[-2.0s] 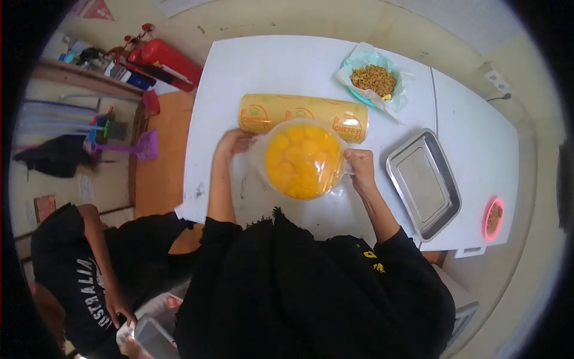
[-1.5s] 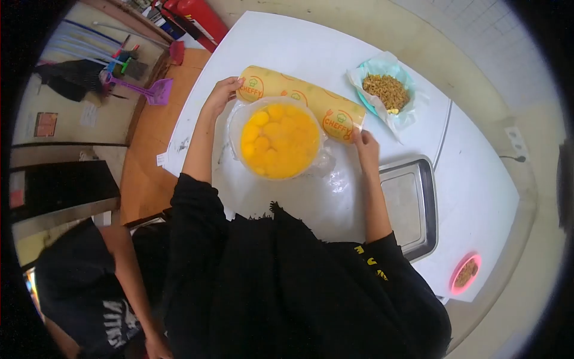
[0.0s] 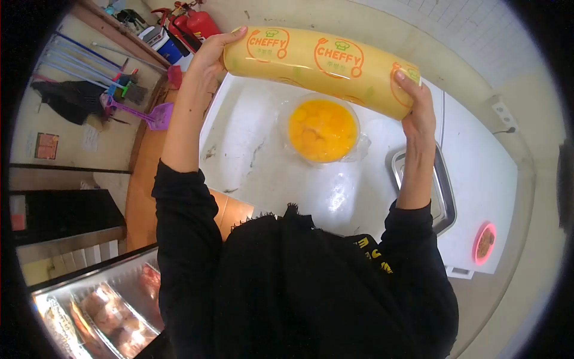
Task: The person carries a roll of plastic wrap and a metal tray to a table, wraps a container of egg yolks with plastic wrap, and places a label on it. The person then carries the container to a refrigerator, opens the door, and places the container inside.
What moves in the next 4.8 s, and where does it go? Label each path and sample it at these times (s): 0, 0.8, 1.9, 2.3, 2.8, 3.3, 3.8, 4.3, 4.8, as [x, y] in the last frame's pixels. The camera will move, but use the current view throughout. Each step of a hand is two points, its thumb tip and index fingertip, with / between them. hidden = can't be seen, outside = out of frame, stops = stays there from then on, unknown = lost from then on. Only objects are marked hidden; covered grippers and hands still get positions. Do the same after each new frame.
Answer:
clear plastic jug of egg yolks: [323, 129] [337, 99] [327, 130] [323, 129] [324, 131] [322, 132] [321, 128] [338, 87] [331, 107]
yellow roll of plastic wrap: [323, 68] [276, 138] [299, 192] [303, 190] [303, 190] [303, 190] [303, 190] [303, 190] [278, 114]
left hand: [244, 25]/[252, 28] [293, 124]/[307, 115] [232, 219]/[240, 214] [276, 105]/[296, 102] [294, 117]/[305, 119] [286, 121]/[298, 120] [286, 111]/[305, 109] [288, 169]/[301, 181] [296, 117]/[318, 114]
right hand: [398, 74]/[392, 66] [370, 184]/[374, 161] [354, 194]/[349, 195] [339, 111]/[354, 113] [369, 135]/[371, 127] [358, 157]/[352, 166] [351, 128]/[351, 139] [386, 91]/[381, 92] [388, 117]/[382, 114]

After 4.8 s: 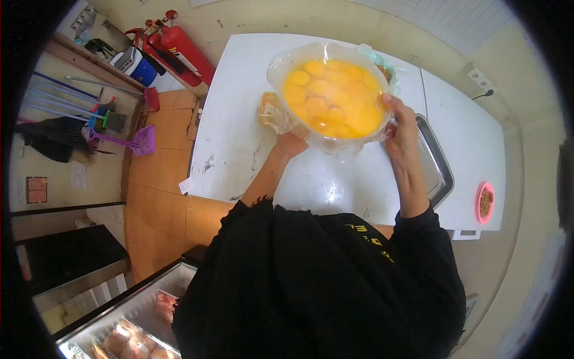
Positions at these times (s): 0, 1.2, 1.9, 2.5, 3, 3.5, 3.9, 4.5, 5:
clear plastic jug of egg yolks: [332, 96] [315, 176] stops
yellow roll of plastic wrap: [274, 113] [314, 129] [318, 106] [316, 108] [317, 105] [321, 96] [323, 91] stops
left hand: [294, 113]/[314, 107] [268, 126]/[264, 123] [276, 84]/[270, 88] [297, 135]/[299, 133] [288, 149]/[291, 152] [263, 115]/[268, 117] [320, 122]/[326, 132] [339, 144]/[339, 157] [321, 92]/[334, 114]
right hand: [387, 96]/[379, 96] [362, 160]/[365, 157] [311, 116]/[313, 85] [299, 121]/[292, 91] [302, 118]/[294, 85] [301, 106]/[300, 72] [303, 100]/[305, 67] [304, 90]/[312, 59] [303, 87]/[307, 60]

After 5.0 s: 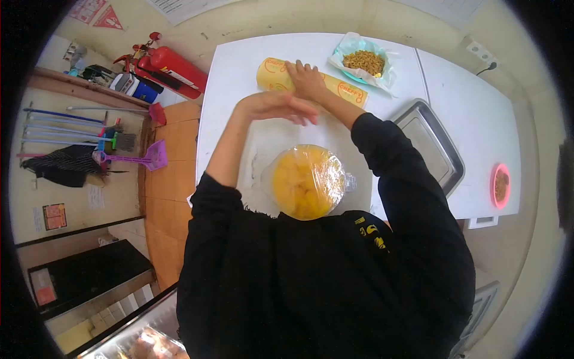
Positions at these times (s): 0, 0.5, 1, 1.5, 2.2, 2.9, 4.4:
clear plastic jug of egg yolks: [307, 182] [307, 182] [307, 182] [301, 190] [314, 172] stops
yellow roll of plastic wrap: [312, 86] [309, 90] [309, 90] [309, 90] [309, 90] [309, 90] [279, 82]
white paper label: [190, 200] [190, 200] [190, 200] [190, 200] [190, 200] [176, 193] [311, 186]
left hand: [294, 98]/[315, 117] [255, 159]/[287, 149] [246, 161]/[276, 151] [252, 199]/[256, 174] [291, 174]/[292, 163] [176, 200]/[158, 197] [311, 203]/[289, 171]
right hand: [289, 90]/[288, 61] [323, 135]/[309, 151] [318, 125]/[302, 151] [332, 172]/[332, 152] [350, 182]/[341, 180] [376, 188]/[373, 191] [246, 73]/[261, 55]

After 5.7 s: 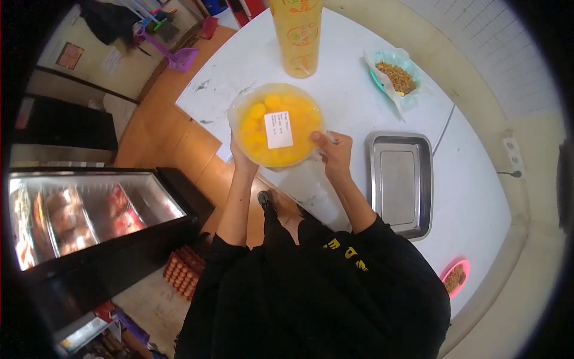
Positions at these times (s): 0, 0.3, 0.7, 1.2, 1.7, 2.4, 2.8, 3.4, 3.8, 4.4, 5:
clear plastic jug of egg yolks: [278, 127] [289, 137] [281, 164] [194, 336] hidden outside [103, 358] [77, 323] [84, 330] [108, 355] outside
white paper label: [279, 130] [292, 143] [280, 171] [179, 350] hidden outside outside [74, 330] [80, 336] outside outside
rectangular metal tray: [399, 186] [399, 186] [332, 226] outside outside outside outside [85, 298] [79, 292] stops
glass refrigerator door: hidden hidden hidden hidden [54, 277] [54, 277] [54, 277] [54, 277] [54, 277] [65, 267] [101, 294]
left hand: [248, 130]/[252, 121] [333, 177]/[337, 175] [312, 202]/[305, 197] outside outside outside outside [87, 302]/[87, 298] [65, 297]/[63, 298] [61, 299]/[55, 294] [92, 354]/[91, 358]
right hand: [314, 132]/[314, 145] [352, 139]/[345, 157] [360, 155]/[353, 158] outside/[207, 353] unknown

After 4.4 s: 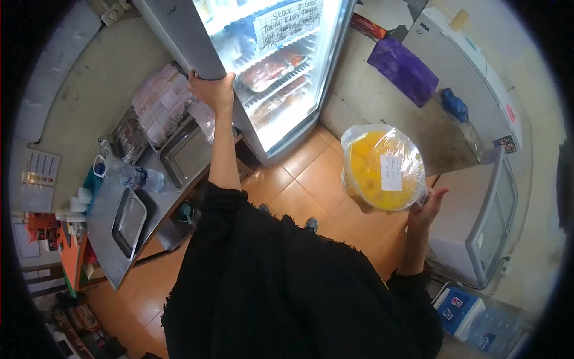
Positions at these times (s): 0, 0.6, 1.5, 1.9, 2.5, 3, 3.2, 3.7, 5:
clear plastic jug of egg yolks: [383, 170] [394, 217] [301, 141] [290, 119] [291, 116] [283, 110] [283, 108] [283, 106] hidden
white paper label: [391, 172] [398, 222] hidden hidden hidden hidden hidden hidden hidden
glass refrigerator door: [278, 49] [345, 87] [356, 125] [356, 125] [356, 125] [356, 125] [356, 125] [356, 125] [331, 72]
left hand: [228, 73]/[192, 72] [382, 138]/[401, 129] [299, 151]/[296, 146] [277, 184]/[277, 182] [278, 181]/[278, 181] [273, 183]/[272, 185] [270, 187]/[269, 189] [271, 208]/[270, 209] [110, 182]/[110, 180]
right hand: [447, 191]/[416, 181] [442, 240]/[417, 233] [332, 145]/[320, 144] [312, 122]/[308, 123] [316, 114]/[310, 118] [297, 103]/[294, 108] [295, 102]/[290, 107] [310, 149]/[310, 149] [280, 133]/[289, 127]

